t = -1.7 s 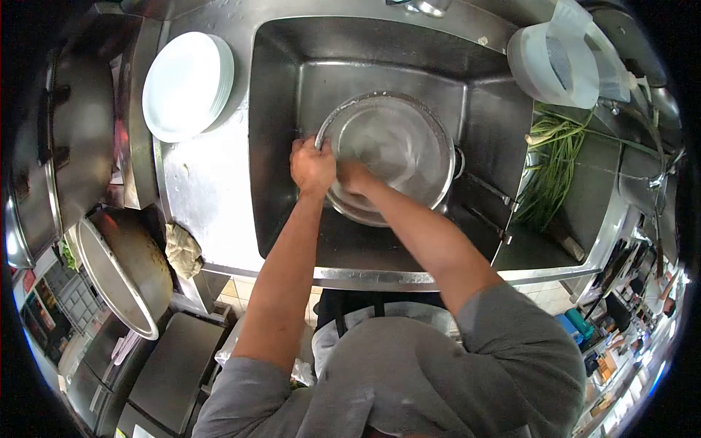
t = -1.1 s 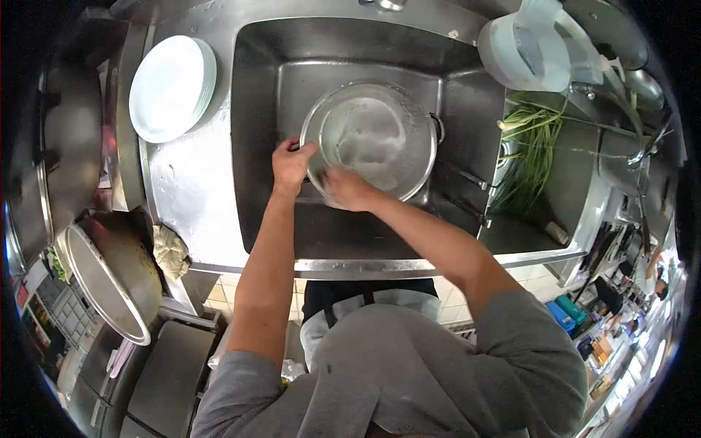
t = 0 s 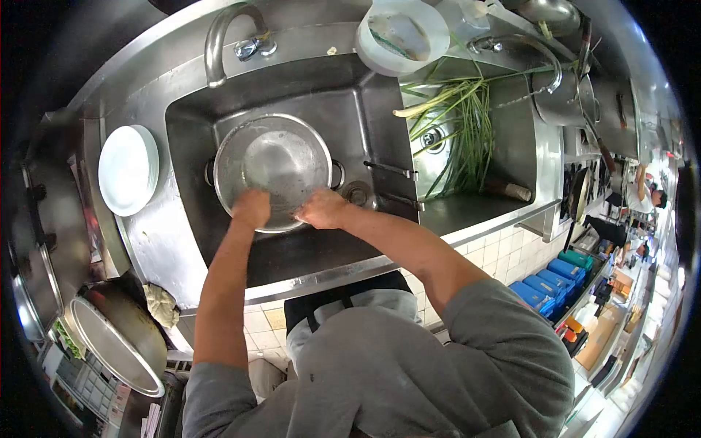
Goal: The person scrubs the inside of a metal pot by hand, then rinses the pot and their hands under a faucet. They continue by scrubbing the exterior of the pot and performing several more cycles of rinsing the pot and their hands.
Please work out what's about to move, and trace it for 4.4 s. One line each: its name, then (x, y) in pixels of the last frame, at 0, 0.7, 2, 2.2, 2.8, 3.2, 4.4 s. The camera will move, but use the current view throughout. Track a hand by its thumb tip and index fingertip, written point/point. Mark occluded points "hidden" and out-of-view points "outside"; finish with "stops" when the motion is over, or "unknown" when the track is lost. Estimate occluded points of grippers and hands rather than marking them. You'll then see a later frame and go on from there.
two-handled metal pot: (273, 173) (277, 180) (279, 182) (295, 193) (300, 194) (303, 194) (311, 193)
steel wool scrubber: (298, 214) (314, 209) hidden hidden (283, 234) (290, 212) (317, 224)
left hand: (265, 194)/(262, 187) (286, 222)/(286, 221) (238, 185)/(222, 169) (244, 189)/(233, 181) (246, 192)/(238, 185) (250, 192)/(240, 184) (257, 190)/(249, 177)
right hand: (307, 214)/(309, 214) (324, 211)/(326, 210) (324, 212)/(321, 210) (330, 225)/(331, 224) (303, 244)/(304, 238) (277, 222)/(280, 219) (324, 218)/(330, 211)

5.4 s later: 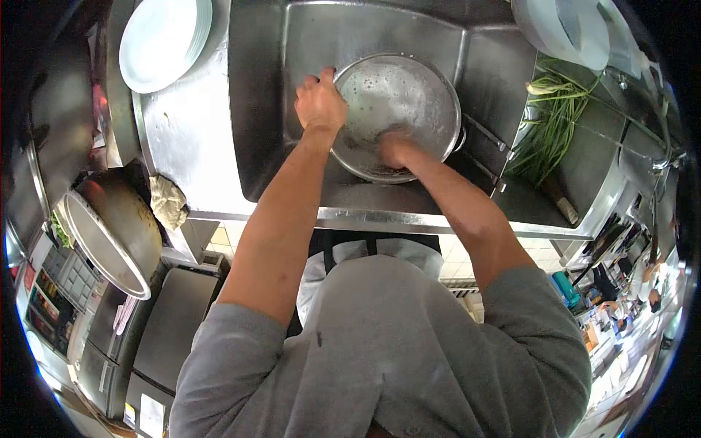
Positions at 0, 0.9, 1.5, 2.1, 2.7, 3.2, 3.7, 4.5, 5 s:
two-handled metal pot: (394, 117) (389, 109) (380, 97) (377, 98) (377, 104) (374, 116) (379, 115) (382, 115) (385, 109)
steel wool scrubber: (388, 136) hidden hidden (344, 147) (327, 131) hidden hidden (366, 69) (368, 112)
left hand: (332, 88)/(329, 69) (346, 51)/(349, 25) (315, 76)/(314, 56) (329, 50)/(326, 34) (311, 102)/(305, 97) (310, 104)/(303, 101) (316, 100)/(308, 92) (321, 100)/(314, 92) (328, 87)/(319, 94)
right hand: (391, 152)/(395, 146) (348, 168)/(362, 167) (376, 148)/(374, 140) (332, 154)/(352, 144) (330, 140)/(329, 138) (333, 169)/(323, 149) (369, 135)/(370, 130) (363, 82)/(366, 83) (333, 81)/(335, 80)

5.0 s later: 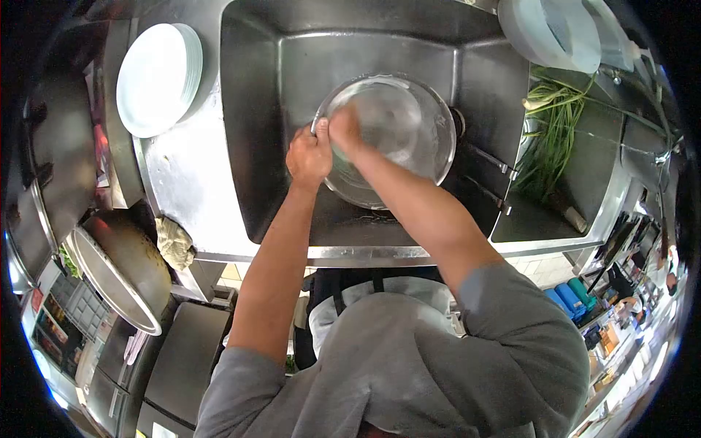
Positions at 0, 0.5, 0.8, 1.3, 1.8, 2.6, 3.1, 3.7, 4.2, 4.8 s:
two-handled metal pot: (383, 141) (389, 152) (381, 149) (382, 152) (382, 152) (382, 152) (377, 153) (387, 151) (383, 146) (370, 112)
steel wool scrubber: (368, 144) (373, 203) (434, 114) (475, 153) (559, 222) hidden hidden hidden hidden hidden
left hand: (324, 124)/(317, 131) (327, 133)/(322, 125) (322, 133)/(319, 129) (328, 73)/(310, 51) outside (246, 13)/outside (306, 179)/(286, 164) (373, 22)/(373, 20) (387, 80)/(384, 58) (317, 143)/(304, 140)
right hand: (330, 116)/(332, 114) (381, 197)/(379, 190) (442, 149)/(436, 127) (485, 161)/(480, 150) (551, 234)/(565, 214) (436, 98)/(421, 99) unknown

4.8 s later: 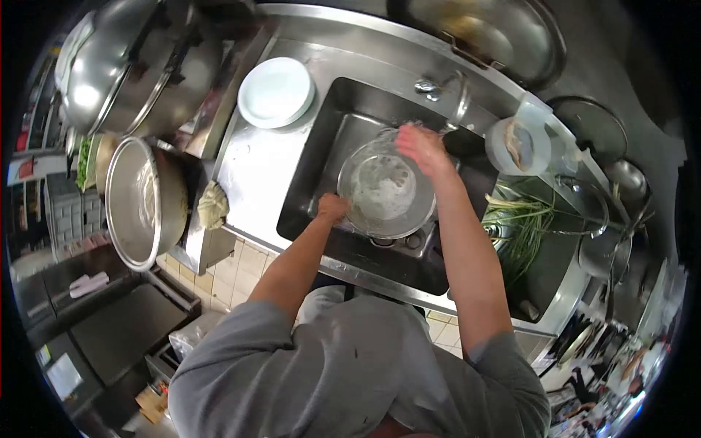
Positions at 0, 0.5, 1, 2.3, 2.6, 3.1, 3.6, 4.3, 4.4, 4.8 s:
two-handled metal pot: (386, 188) (390, 189) (390, 186) (390, 186) (390, 186) (386, 186) (392, 203) (361, 199) (365, 191) (387, 175)
left hand: (345, 192)/(336, 188) (404, 134)/(406, 127) (464, 143)/(459, 131) (322, 205)/(321, 201) (322, 199)/(321, 196) (350, 135)/(349, 140) (353, 149)/(360, 163) (435, 196)/(434, 196) (410, 184)/(410, 182) (358, 207)/(357, 210)
right hand: (413, 117)/(403, 124) (424, 116)/(412, 119) (444, 114)/(427, 107) (414, 134)/(412, 134) (406, 145)/(401, 141) (427, 123)/(414, 125) (401, 229)/(391, 233) (369, 227)/(366, 232) (381, 222)/(377, 223) (442, 172)/(447, 166)

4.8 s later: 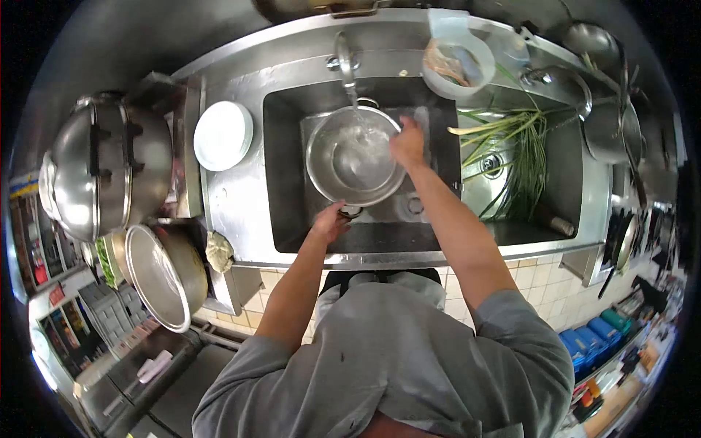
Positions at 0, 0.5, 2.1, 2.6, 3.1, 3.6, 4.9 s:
left hand: (340, 198)/(343, 200) (313, 192)/(310, 189) (364, 98)/(374, 94) (363, 96)/(375, 109) (343, 81)/(355, 83) (352, 90)/(364, 90) (325, 154)/(314, 152)
right hand: (398, 129)/(401, 121) (355, 106)/(347, 115) (333, 133)/(328, 126) (346, 95)/(337, 106) (386, 139)/(386, 129) (421, 195)/(417, 191) (380, 126)/(375, 131)

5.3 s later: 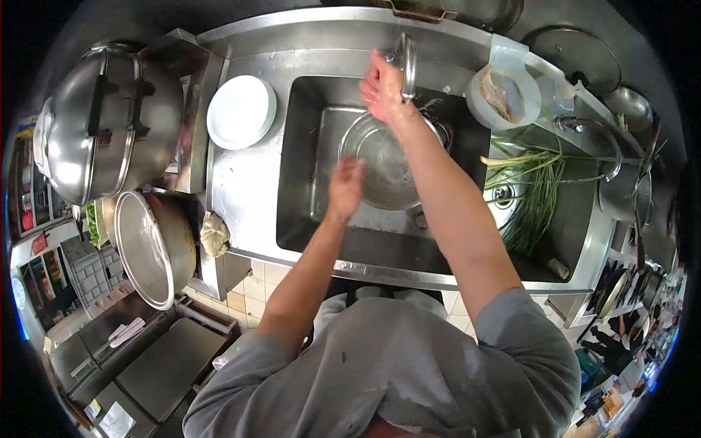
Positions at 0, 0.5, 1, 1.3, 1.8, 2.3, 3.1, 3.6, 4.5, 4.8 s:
two-handled metal pot: (389, 157) (389, 157) (389, 157) (389, 157) (406, 152) (357, 182) (380, 149) (368, 150) stops
left hand: (361, 160)/(353, 155) (366, 90)/(388, 85) (432, 87)/(435, 99) (414, 126)/(408, 123) (334, 152)/(345, 155) (422, 180)/(433, 175) (355, 175)/(334, 165) (343, 173)/(323, 162) (345, 171)/(325, 163) (343, 179)/(324, 170)
right hand: (374, 50)/(365, 67) (365, 97)/(372, 90) (420, 82)/(395, 84) (386, 128)/(378, 122) (424, 191)/(416, 197) (382, 225)/(386, 229) (416, 173)/(428, 163) (373, 103)/(371, 114) (412, 131)/(419, 130) (413, 131)/(418, 129)

